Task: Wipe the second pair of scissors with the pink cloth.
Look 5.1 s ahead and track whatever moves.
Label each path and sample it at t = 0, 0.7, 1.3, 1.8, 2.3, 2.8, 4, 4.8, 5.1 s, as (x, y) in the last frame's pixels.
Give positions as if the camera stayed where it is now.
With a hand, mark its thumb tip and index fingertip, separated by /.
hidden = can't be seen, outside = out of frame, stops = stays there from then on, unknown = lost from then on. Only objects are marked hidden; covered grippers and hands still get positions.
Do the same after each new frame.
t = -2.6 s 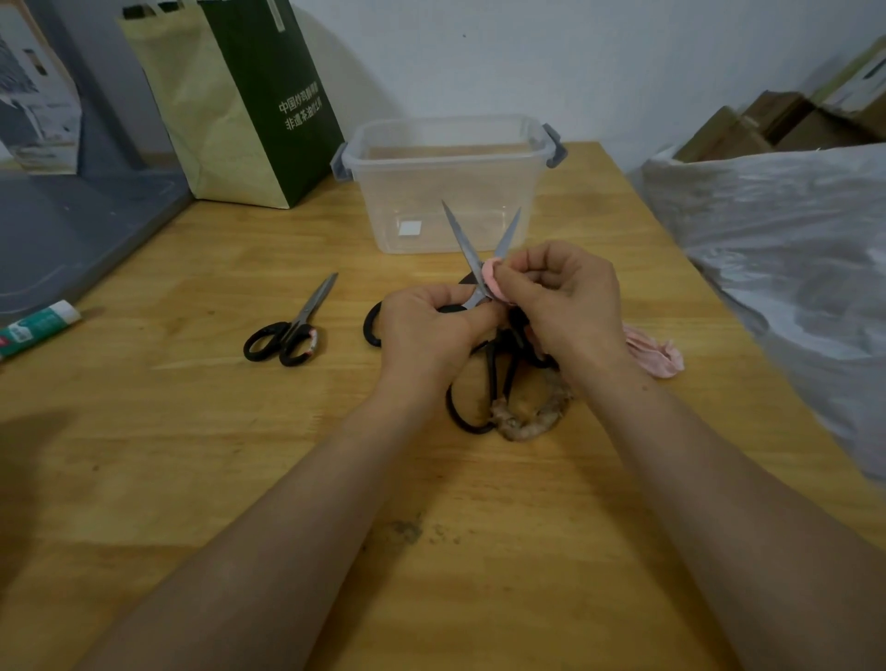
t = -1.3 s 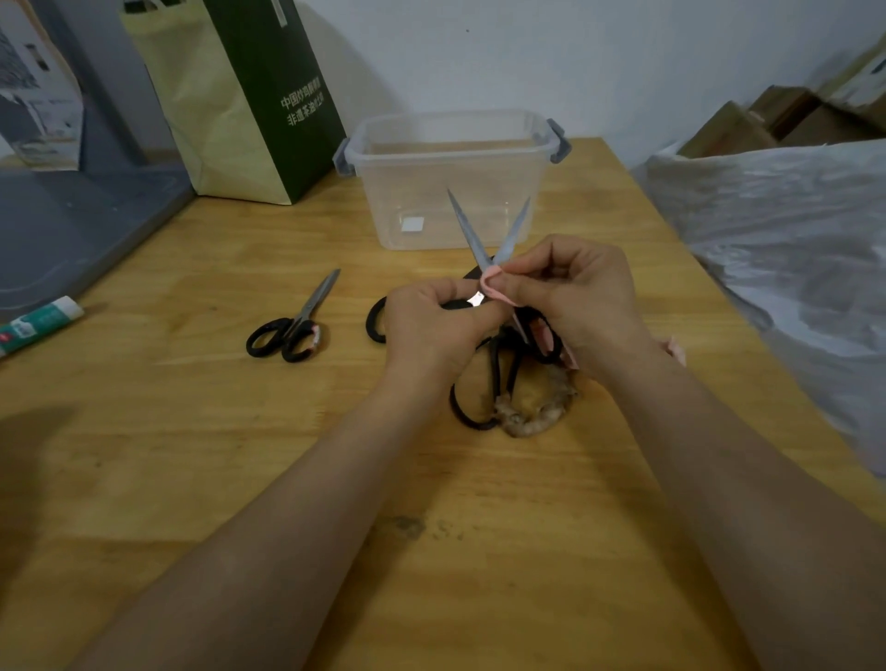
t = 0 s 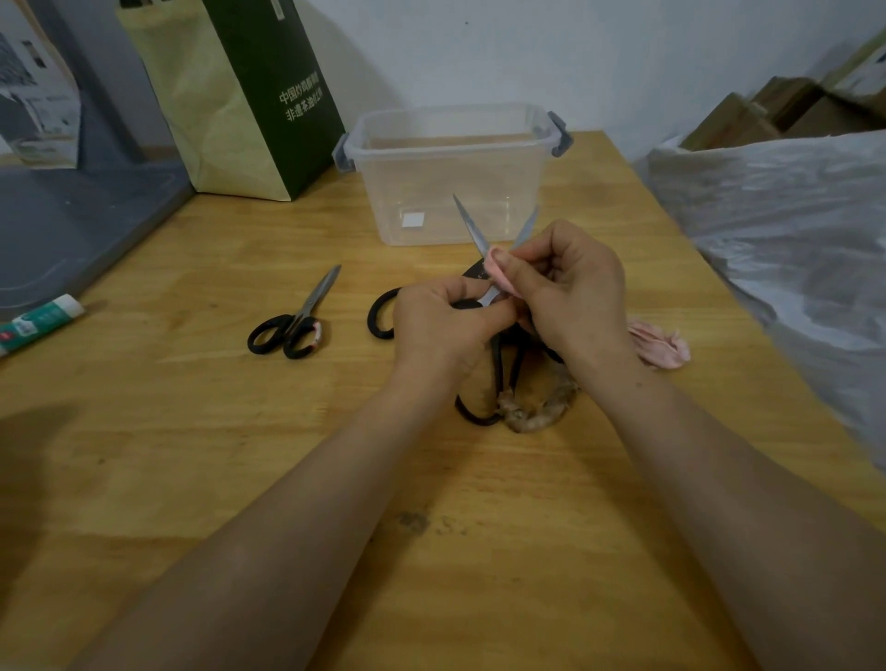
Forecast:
black-handled scissors with shiny blades: (494, 288) (505, 282) (514, 282) (500, 278) (510, 282) (514, 287) (504, 289) (518, 299) (498, 281)
pink cloth: (651, 343) (561, 326) (552, 305) (534, 306) (555, 310) (559, 305) (544, 313) (580, 296) (563, 298)
left hand: (528, 302)/(514, 294) (517, 295)/(510, 304) (524, 295)/(520, 300) (519, 287)/(510, 304) (525, 293)/(523, 301) (530, 298)/(523, 305) (519, 301)/(514, 307) (533, 313)/(519, 324) (511, 293)/(499, 315)
right hand: (490, 250)/(512, 263) (511, 279)/(509, 276) (524, 240)/(509, 265) (507, 256)/(497, 290) (525, 238)/(518, 270) (536, 231)/(520, 253) (517, 257)/(507, 287) (593, 221)/(574, 243) (552, 250)/(550, 236)

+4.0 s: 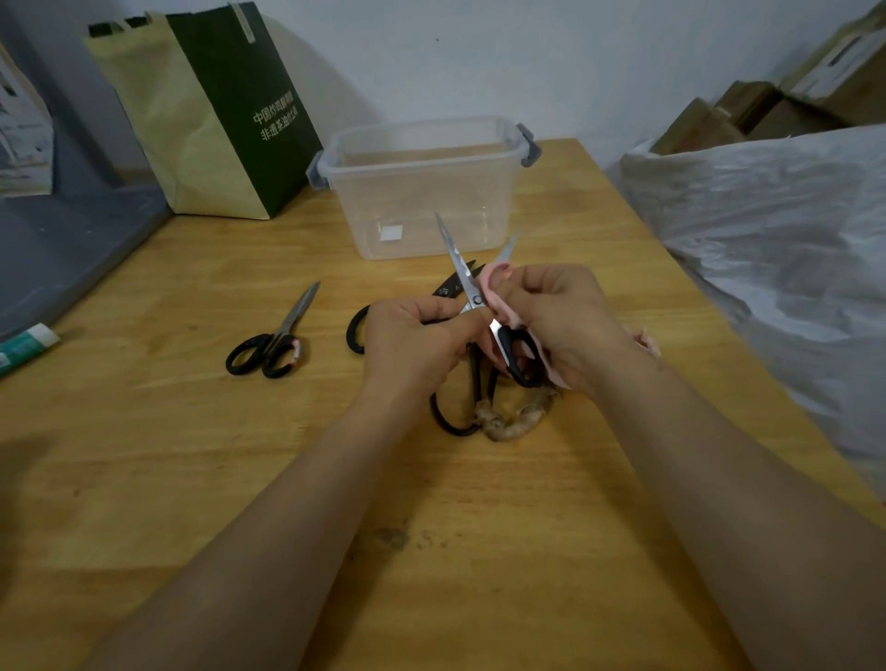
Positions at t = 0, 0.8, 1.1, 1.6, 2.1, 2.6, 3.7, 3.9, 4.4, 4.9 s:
pink cloth: (518, 321) (553, 303) (536, 305) (530, 327) (518, 304) (511, 317) (534, 303) (524, 309) (536, 305) (514, 309)
left hand: (491, 311)/(486, 317) (506, 322)/(492, 333) (483, 304)/(471, 326) (481, 300)/(477, 310) (486, 303)/(482, 309) (492, 303)/(491, 311) (498, 317)/(497, 323) (493, 314)/(490, 315) (499, 318)/(497, 320) (492, 311)/(487, 320)
right hand: (488, 267)/(480, 297) (561, 229)/(544, 251) (523, 259)/(521, 245) (486, 293)/(464, 288) (502, 288)/(473, 258) (483, 276)/(477, 294) (517, 250)/(505, 262) (502, 254)/(494, 269) (522, 243)/(509, 256) (498, 262)/(489, 279)

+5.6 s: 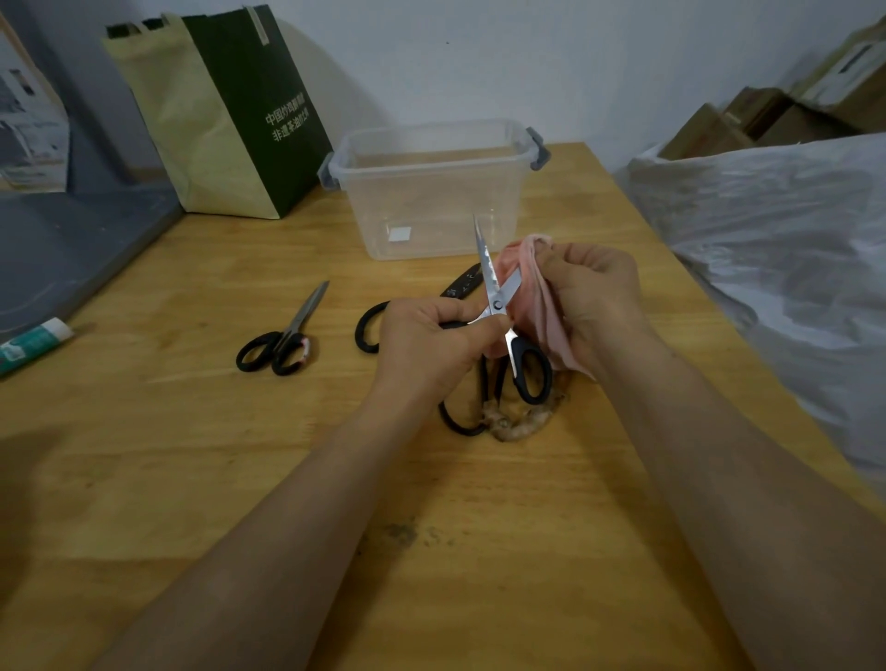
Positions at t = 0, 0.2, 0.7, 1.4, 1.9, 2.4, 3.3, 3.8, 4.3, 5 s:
black-handled scissors with shiny blades: (497, 304) (500, 305) (493, 307) (471, 282) (437, 277) (473, 294) (474, 294) (481, 301) stops
pink cloth: (540, 304) (543, 305) (563, 306) (545, 335) (525, 347) (547, 325) (532, 333) (550, 333) (542, 343) (541, 329)
left hand: (507, 318)/(507, 316) (508, 320)/(506, 317) (505, 319)/(496, 325) (451, 315)/(459, 280) (433, 274)/(442, 268) (465, 301)/(474, 287) (478, 308)/(478, 300) (474, 308)/(477, 306) (475, 307)/(479, 301) (479, 309)/(483, 299)
right hand: (526, 246)/(518, 257) (533, 243)/(524, 258) (581, 238)/(567, 257) (503, 301)/(513, 324) (492, 306)/(489, 310) (523, 261)/(509, 274) (486, 291)/(482, 295) (515, 289)/(535, 261) (508, 292)/(501, 305) (510, 290)/(507, 283)

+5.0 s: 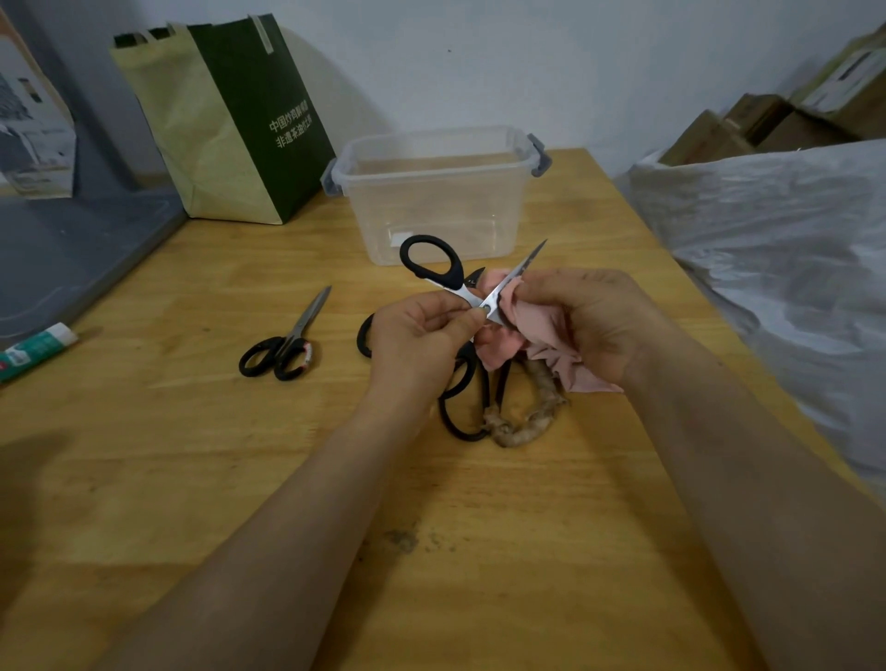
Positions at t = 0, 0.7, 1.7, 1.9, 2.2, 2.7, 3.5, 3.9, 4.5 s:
pink cloth: (543, 335) (548, 333) (544, 344) (550, 333) (552, 326) (540, 349) (565, 311) (550, 345) (544, 349)
right hand: (511, 296)/(509, 289) (515, 275)/(509, 287) (501, 276)/(503, 296) (509, 277)/(506, 296) (526, 261)/(521, 283) (500, 278)/(501, 303) (571, 229)/(551, 259) (512, 299)/(507, 284) (507, 306)/(493, 305)

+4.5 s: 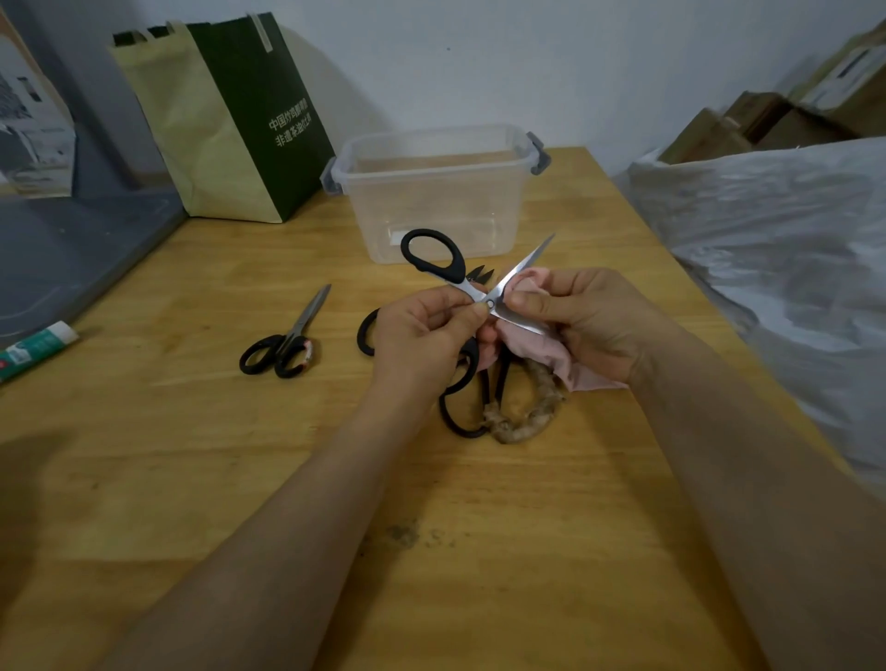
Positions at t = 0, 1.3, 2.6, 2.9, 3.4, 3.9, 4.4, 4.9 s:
pink cloth: (543, 346) (541, 328) (549, 327) (545, 343) (546, 329) (538, 348) (556, 314) (600, 302)
left hand: (481, 311)/(491, 304) (483, 316)/(493, 311) (488, 317)/(502, 308) (485, 318)/(496, 311) (486, 320)/(499, 309) (481, 318)/(494, 307) (487, 322)/(496, 308) (467, 311)/(474, 296)
right hand: (506, 303)/(492, 302) (496, 290)/(495, 297) (509, 284)/(503, 296) (492, 295)/(491, 307) (501, 284)/(499, 303) (484, 299)/(485, 309) (531, 261)/(533, 274) (598, 238)/(610, 232)

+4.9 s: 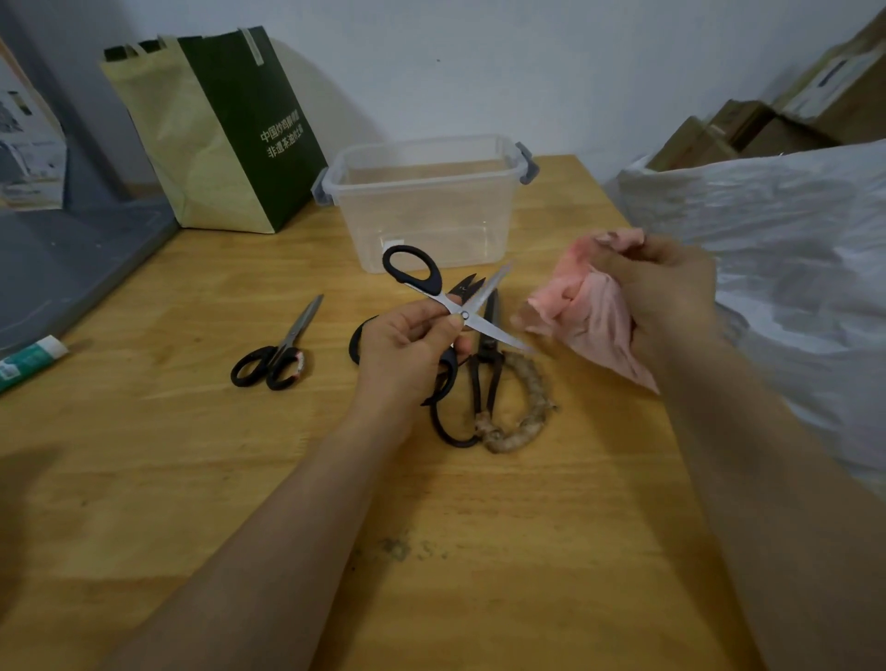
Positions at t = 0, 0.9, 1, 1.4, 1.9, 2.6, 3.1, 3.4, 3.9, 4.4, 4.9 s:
black-handled scissors with shiny blades: (465, 315) (473, 316) (470, 317) (453, 293) (455, 297) (450, 296) (456, 298) (458, 300) (440, 304) (454, 302) (478, 321)
pink cloth: (588, 310) (564, 421) (563, 421) (555, 426) (554, 425) (547, 416) (551, 418) (544, 416) (539, 423) (537, 420) (554, 402)
left hand: (457, 321)/(464, 306) (476, 332)/(477, 309) (472, 329)/(478, 307) (473, 328)/(486, 304) (477, 331)/(495, 309) (471, 321)/(480, 297) (473, 327)/(486, 301) (473, 331)/(489, 306) (458, 330)/(470, 310) (463, 324)/(480, 302) (467, 334)/(477, 312)
right hand: (585, 247)/(596, 241) (474, 296)/(471, 288) (469, 294)/(463, 292) (461, 299)/(450, 289) (464, 296)/(464, 294) (455, 303)/(461, 301) (464, 298)/(466, 298) (467, 299)/(464, 296) (447, 311)/(442, 307) (451, 309)/(459, 310) (509, 264)/(512, 267)

